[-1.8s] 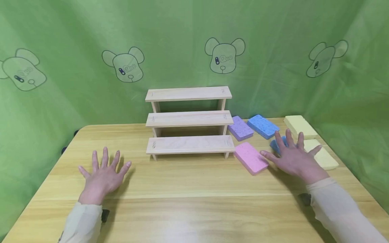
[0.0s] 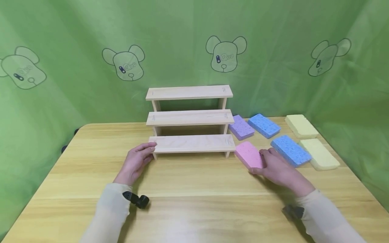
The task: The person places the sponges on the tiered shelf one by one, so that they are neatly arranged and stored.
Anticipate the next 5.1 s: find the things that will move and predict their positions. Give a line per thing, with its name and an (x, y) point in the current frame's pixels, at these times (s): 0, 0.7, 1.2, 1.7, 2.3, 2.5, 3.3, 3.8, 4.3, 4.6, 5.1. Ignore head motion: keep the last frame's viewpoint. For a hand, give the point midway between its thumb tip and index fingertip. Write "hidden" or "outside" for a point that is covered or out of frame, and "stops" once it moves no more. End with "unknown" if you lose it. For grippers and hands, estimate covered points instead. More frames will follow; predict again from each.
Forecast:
pink sponge: (250, 157) (252, 155) (253, 148) (254, 138) (245, 129) (243, 126) (230, 119) (222, 115) (218, 112) (212, 110) (202, 101)
right hand: (262, 161) (266, 158) (270, 152) (270, 143) (264, 133) (261, 130) (249, 122) (241, 117) (238, 114) (232, 110) (222, 101)

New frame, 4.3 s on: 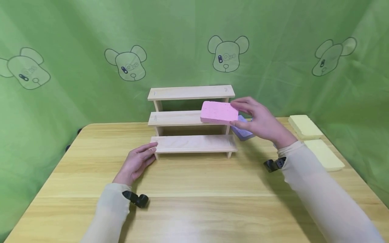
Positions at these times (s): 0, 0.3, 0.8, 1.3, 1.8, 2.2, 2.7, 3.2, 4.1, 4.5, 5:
pink sponge: (219, 113) (214, 110) (204, 101) (200, 100) (194, 96) (191, 91) (188, 89) stops
right hand: (240, 114) (233, 111) (224, 101) (220, 99) (215, 95) (212, 92) (207, 90) (205, 89) (208, 87) (217, 89) (232, 89)

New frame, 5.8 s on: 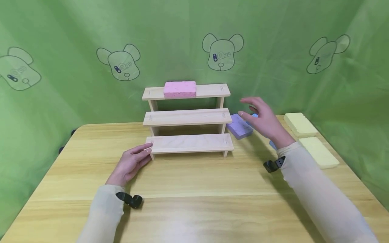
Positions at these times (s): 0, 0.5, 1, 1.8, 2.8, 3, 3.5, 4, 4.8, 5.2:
purple sponge: (239, 126) (239, 126) (239, 126) (239, 125) (238, 125) (240, 126) (244, 124) (247, 124) (249, 123) (251, 121)
right hand: (248, 106) (254, 117) (254, 124) (252, 128) (253, 129) (255, 129) (260, 126) (264, 126) (268, 125) (272, 124)

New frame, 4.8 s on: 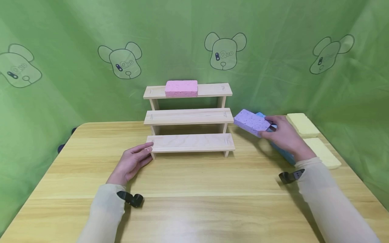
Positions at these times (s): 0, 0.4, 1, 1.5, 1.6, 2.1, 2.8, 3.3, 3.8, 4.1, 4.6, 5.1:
purple sponge: (252, 123) (255, 121) (257, 115) (257, 110) (256, 109) (249, 105) (241, 100) (237, 97) (230, 92) (226, 91) (221, 86) (218, 86)
right hand: (270, 125) (274, 124) (278, 118) (278, 113) (277, 112) (271, 105) (264, 99) (259, 96) (252, 92) (247, 89) (243, 85) (239, 83)

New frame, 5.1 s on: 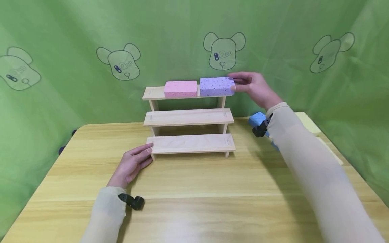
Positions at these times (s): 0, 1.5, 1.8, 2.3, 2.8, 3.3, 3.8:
right hand: (238, 83) (245, 82) (251, 86) (264, 96) (273, 110) (287, 126) (298, 142)

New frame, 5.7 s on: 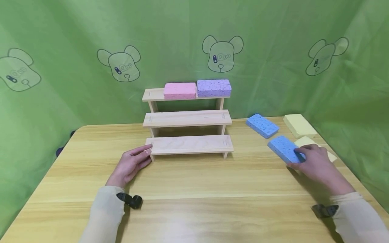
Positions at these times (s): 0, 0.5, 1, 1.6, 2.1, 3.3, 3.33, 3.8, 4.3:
blue sponge: (287, 150) (284, 149) (283, 149) (282, 149) (275, 146) (256, 128) (255, 128) (247, 124) (234, 119)
right hand: (299, 155) (297, 155) (297, 154) (297, 152) (293, 148) (273, 130) (272, 130) (264, 125) (251, 121)

